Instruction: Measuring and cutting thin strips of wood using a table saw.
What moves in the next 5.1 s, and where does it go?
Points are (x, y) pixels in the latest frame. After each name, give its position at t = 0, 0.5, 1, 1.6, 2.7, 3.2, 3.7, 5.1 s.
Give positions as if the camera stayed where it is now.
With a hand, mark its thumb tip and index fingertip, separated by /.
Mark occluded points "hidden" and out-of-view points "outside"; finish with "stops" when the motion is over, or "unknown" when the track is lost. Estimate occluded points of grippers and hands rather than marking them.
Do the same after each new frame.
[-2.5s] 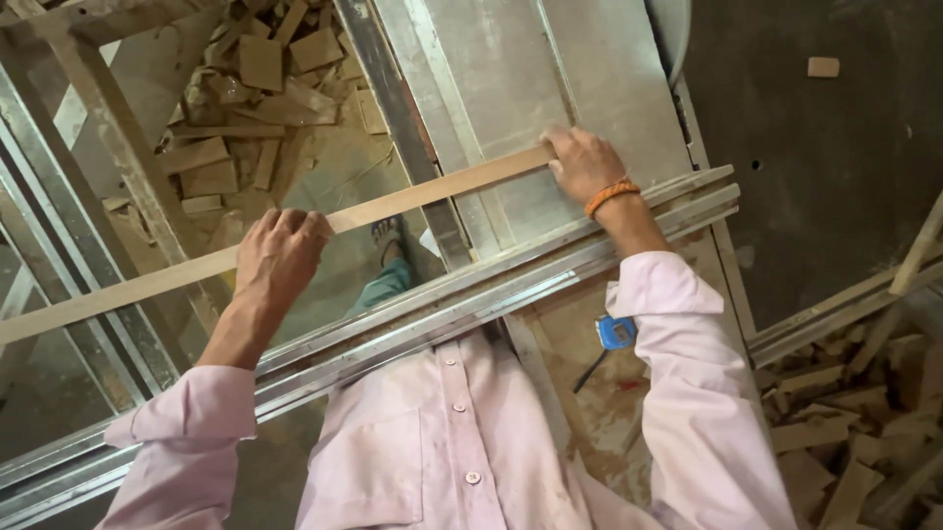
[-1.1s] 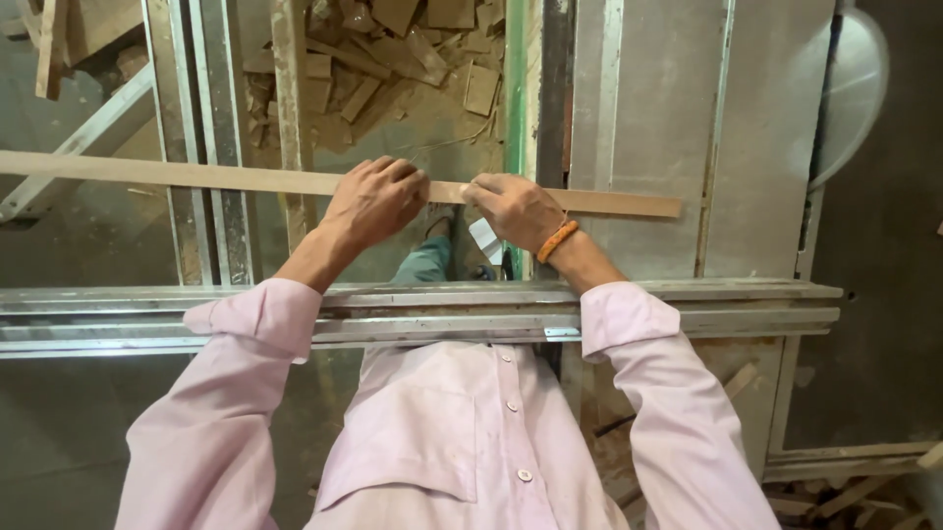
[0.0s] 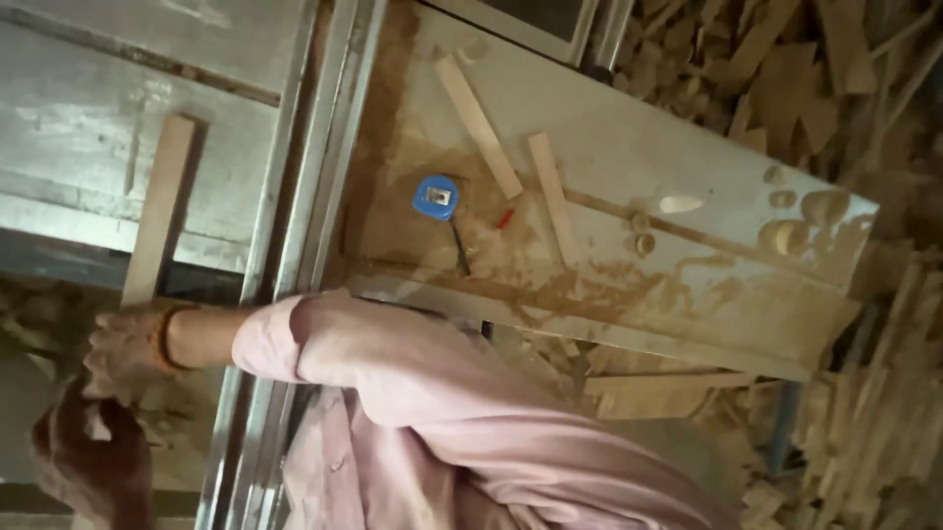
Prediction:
long thin wood strip: (136, 317) (94, 374) (77, 441) (105, 443) outside outside (58, 516) (236, 252)
left hand: (106, 415)/(98, 412) (497, 248)/(491, 219) (498, 235)/(498, 191) (274, 275)/(231, 218) (77, 443)/(73, 444) (73, 445)/(72, 447) (49, 514)/(55, 499) (194, 323)/(185, 316)
right hand: (120, 384)/(69, 392) (92, 380)/(46, 380) (82, 378)/(51, 376) (145, 344)/(144, 342) (100, 383)/(70, 401) (99, 386)/(68, 406) (111, 365)/(86, 375) (439, 89)/(441, 59)

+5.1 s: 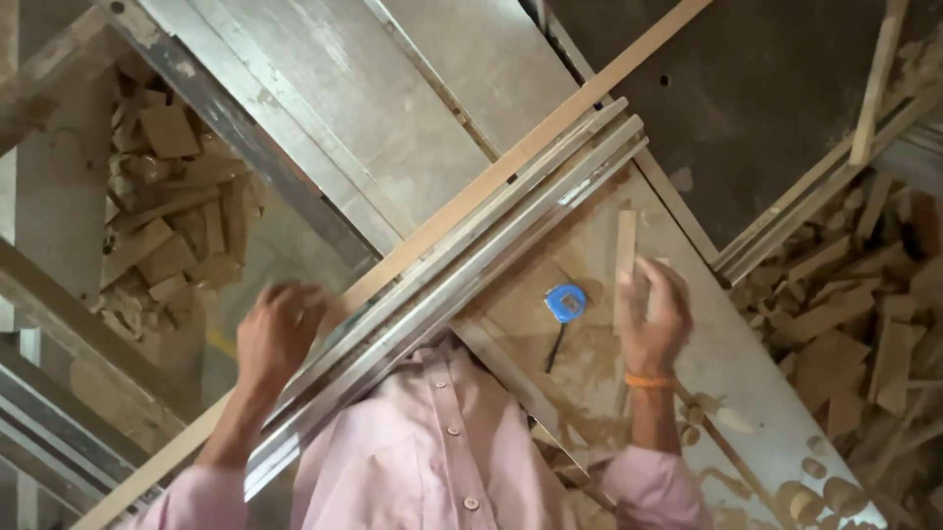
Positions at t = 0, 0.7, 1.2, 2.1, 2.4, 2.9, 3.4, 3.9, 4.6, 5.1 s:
long thin wood strip: (386, 271) (427, 231) (435, 220) (446, 214) (443, 217) (445, 217) (441, 220) stops
left hand: (323, 303)/(317, 291) (341, 302)/(335, 310) (333, 300)/(320, 306) (345, 308)/(335, 318) (345, 306)/(336, 317) (345, 310)/(335, 318) stops
right hand: (624, 275)/(639, 259) (465, 179)/(483, 181) (478, 158)/(499, 160) (480, 162)/(497, 164) stops

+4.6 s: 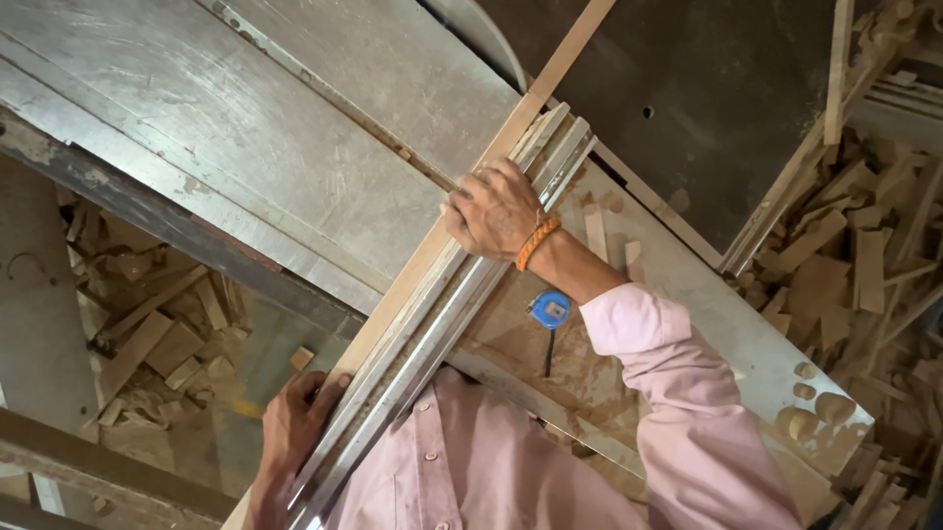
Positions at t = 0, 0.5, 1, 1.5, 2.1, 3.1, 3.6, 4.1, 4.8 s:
long thin wood strip: (415, 268) (415, 271) (416, 270) (416, 269) (416, 269) (416, 268) (420, 264) (389, 311) (381, 325)

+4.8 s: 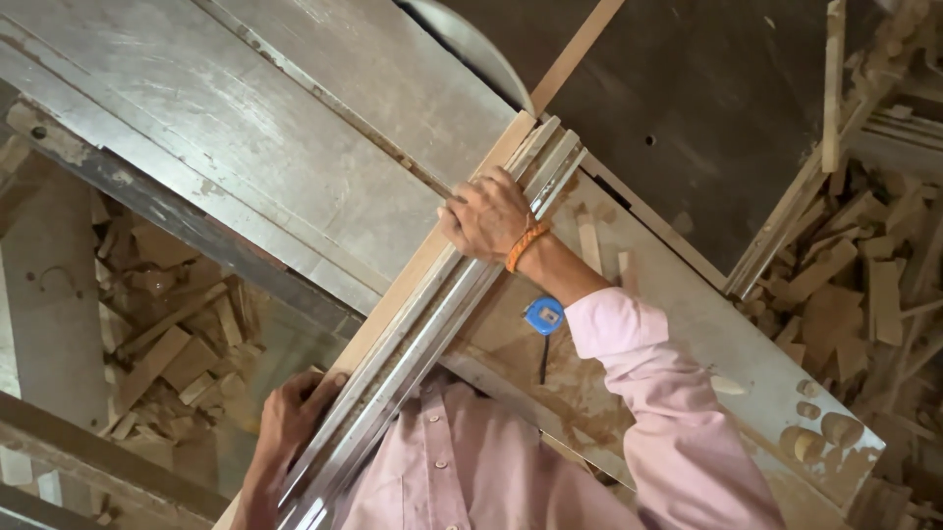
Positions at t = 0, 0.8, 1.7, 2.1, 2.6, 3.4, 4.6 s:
long thin wood strip: (376, 324) (383, 319) (377, 316) (353, 345) (359, 343) (357, 330) (354, 333)
short wood strip: (578, 52) (578, 52) (640, 82) (689, 283) stops
left hand: (336, 379)/(331, 384) (340, 377)/(332, 394) (337, 374)/(325, 389) (334, 374)/(327, 380) (345, 363)/(340, 374) (343, 366)/(340, 366) (348, 359)/(344, 367)
right hand: (443, 212)/(459, 215) outside (638, 87)/(633, 61) (687, 276)/(698, 269) (418, 250)/(419, 232) stops

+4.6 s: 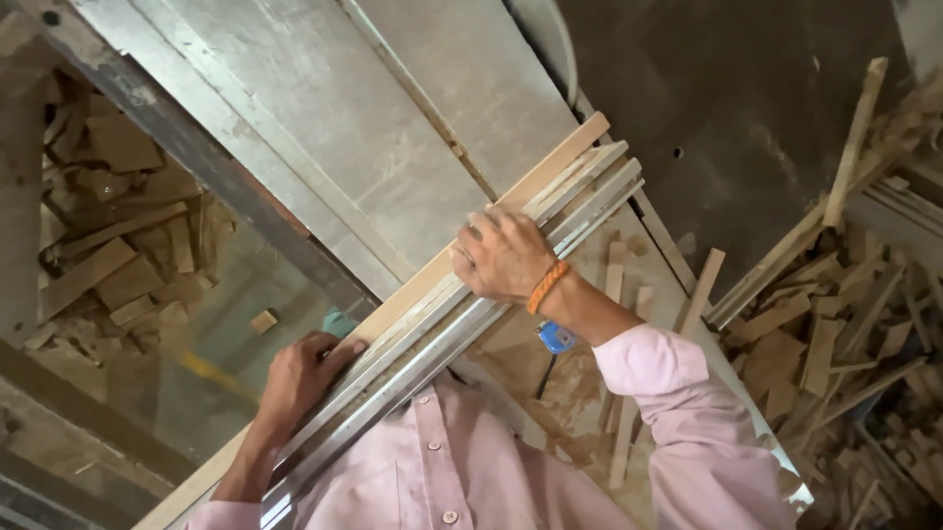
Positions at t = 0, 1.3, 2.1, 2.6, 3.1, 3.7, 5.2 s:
long thin wood strip: (376, 324) (374, 335) (386, 338) (221, 365) (179, 447) (179, 447) (198, 403)
blue tape measure: (557, 336) (557, 336) (556, 332) (555, 330) (353, 401) (357, 399) (269, 306)
left hand: (355, 345)/(345, 349) (356, 344)/(341, 354) (347, 352)/(339, 349) (203, 388)/(190, 390) (346, 370)/(381, 367) (346, 379)/(357, 386) (278, 360)/(261, 338)
right hand: (457, 250)/(468, 238) (458, 254)/(473, 249) (460, 264)/(469, 251) (539, 357)/(546, 330) (392, 403)/(388, 358) (363, 390)/(346, 368) (461, 156)/(464, 142)

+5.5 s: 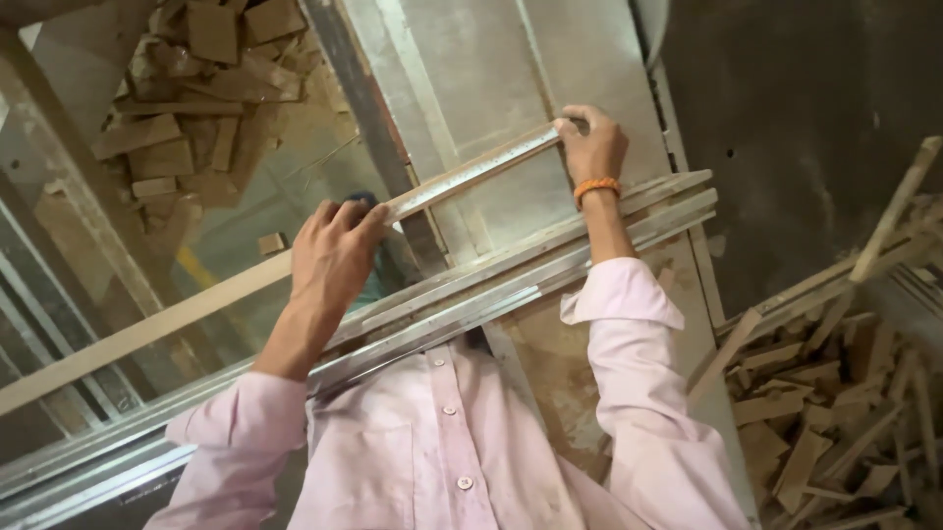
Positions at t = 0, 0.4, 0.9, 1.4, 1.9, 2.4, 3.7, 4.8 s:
long thin wood strip: (280, 266) (274, 268) (289, 259) (299, 254) (310, 248) (310, 249) (324, 243) (321, 244)
blue tape measure: (359, 206) (353, 204) (358, 199) (365, 195) (369, 191) (371, 189) stops
small red pencil: hidden hidden (588, 132) (573, 126) (556, 119) (537, 112) (530, 133) (527, 132)
left hand: (375, 234)/(385, 210) (361, 239)/(373, 223) (396, 228)/(409, 205) stops
right hand: (561, 121)/(569, 110) (547, 136)/(558, 127) (563, 126)/(565, 115) (564, 121)/(565, 105) (552, 117)/(553, 100) (528, 123)/(532, 111) (524, 139)/(522, 137) (522, 140)/(519, 136)

